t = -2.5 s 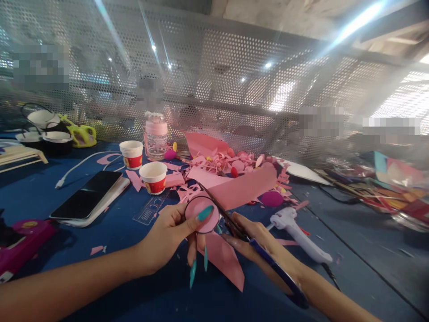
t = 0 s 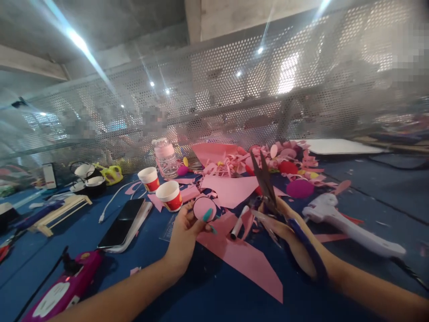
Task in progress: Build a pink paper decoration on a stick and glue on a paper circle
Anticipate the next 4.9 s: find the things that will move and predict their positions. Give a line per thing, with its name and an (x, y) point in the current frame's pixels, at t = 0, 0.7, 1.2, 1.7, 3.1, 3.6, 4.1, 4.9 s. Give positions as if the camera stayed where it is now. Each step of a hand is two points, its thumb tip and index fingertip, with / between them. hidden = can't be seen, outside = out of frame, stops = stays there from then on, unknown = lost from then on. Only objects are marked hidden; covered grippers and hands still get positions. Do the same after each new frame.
blue-handled scissors: (271, 200) (249, 219) (249, 223) stops
pink paper circle with black outline: (204, 209) (211, 217) (212, 221) (214, 222) (216, 224) (216, 223) stops
left hand: (209, 212)/(204, 204) (211, 219)/(203, 211) (213, 225)/(213, 221) (215, 227)/(216, 223) (219, 228)/(224, 229) (218, 227)/(222, 225) (216, 227)/(219, 217) (216, 227)/(218, 214)
right hand: (259, 210)/(262, 210) (250, 225)/(255, 217) (249, 229)/(255, 225) (249, 230)/(256, 226) stops

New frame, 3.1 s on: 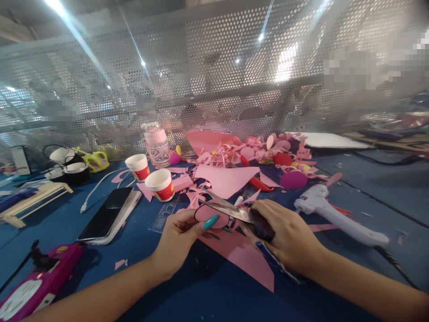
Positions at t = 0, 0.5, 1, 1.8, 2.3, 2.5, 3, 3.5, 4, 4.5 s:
left hand: (215, 220)/(220, 220) (214, 218)/(218, 216) (211, 218)/(214, 208) (211, 219)/(214, 205) (209, 215)/(212, 203) (207, 214)/(212, 203) (210, 215)/(212, 208) (210, 213)/(212, 207) (210, 214)/(213, 212) (211, 215)/(213, 216)

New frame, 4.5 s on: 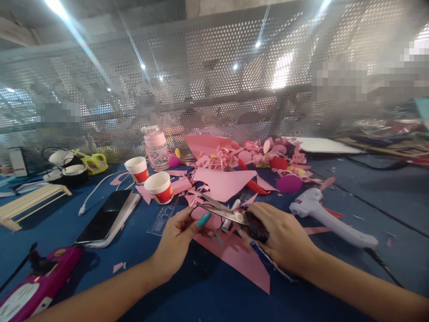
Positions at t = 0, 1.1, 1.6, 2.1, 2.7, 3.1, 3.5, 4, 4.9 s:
pink paper circle with black outline: (206, 217) (207, 218) (207, 216) (205, 215) stops
left hand: (209, 217)/(211, 219) (209, 219)/(215, 218) (209, 218)/(214, 215) (207, 216)/(212, 216) (206, 214)/(210, 215) (204, 214)/(208, 214) (202, 213)/(205, 212) (200, 211)/(203, 210) (203, 213)/(207, 211)

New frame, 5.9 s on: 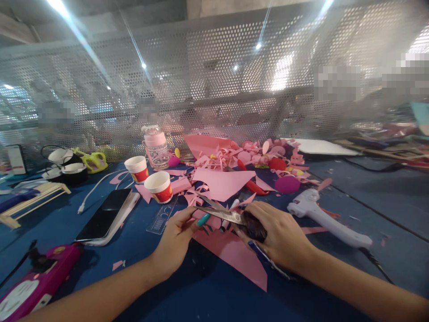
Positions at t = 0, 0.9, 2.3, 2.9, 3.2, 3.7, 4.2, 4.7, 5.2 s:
left hand: (208, 218)/(212, 214) (207, 217)/(211, 212) (205, 213)/(210, 214) (206, 216)/(212, 214) (207, 217)/(213, 214) (207, 217)/(213, 210) (205, 216)/(211, 208) (205, 216)/(211, 205) (206, 216)/(213, 208)

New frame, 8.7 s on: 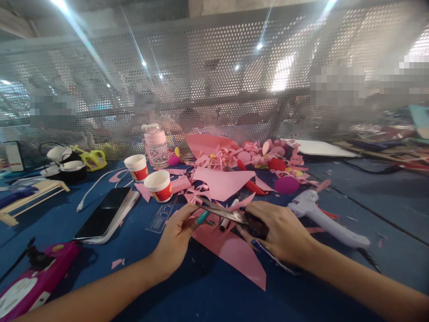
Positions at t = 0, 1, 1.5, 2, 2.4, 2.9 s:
blue-handled scissors: (241, 218) (244, 211) (246, 208) (253, 204) (257, 206) (264, 210)
pink paper circle with black outline: (204, 219) (203, 208) (205, 198) (200, 188) (202, 190) (213, 197)
left hand: (206, 216)/(212, 206) (205, 212)/(193, 193) (204, 217)/(202, 193) (200, 221)/(192, 187) (205, 228)/(192, 187) (213, 246)/(207, 196)
right hand: (242, 226)/(247, 223) (241, 218)/(250, 217) (244, 214)/(254, 218) (250, 211)/(259, 217) stops

